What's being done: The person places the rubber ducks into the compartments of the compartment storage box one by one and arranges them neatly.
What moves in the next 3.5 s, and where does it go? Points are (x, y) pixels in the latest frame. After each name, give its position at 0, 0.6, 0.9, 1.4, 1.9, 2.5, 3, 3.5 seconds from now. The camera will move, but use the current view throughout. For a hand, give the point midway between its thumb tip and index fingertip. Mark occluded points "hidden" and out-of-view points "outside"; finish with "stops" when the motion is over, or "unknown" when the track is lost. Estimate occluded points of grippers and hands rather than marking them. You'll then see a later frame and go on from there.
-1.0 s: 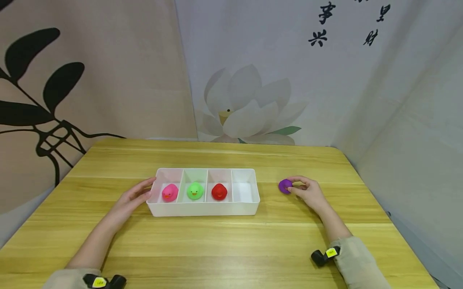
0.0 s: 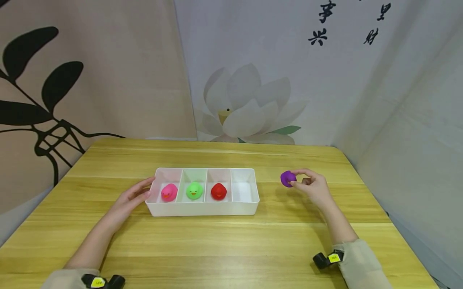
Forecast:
purple rubber duck: (288, 179) (276, 176) (268, 177) (255, 178) (246, 184) (242, 189) (243, 192) (241, 193)
right hand: (287, 178) (275, 176) (266, 176) (253, 178) (244, 183) (239, 189) stops

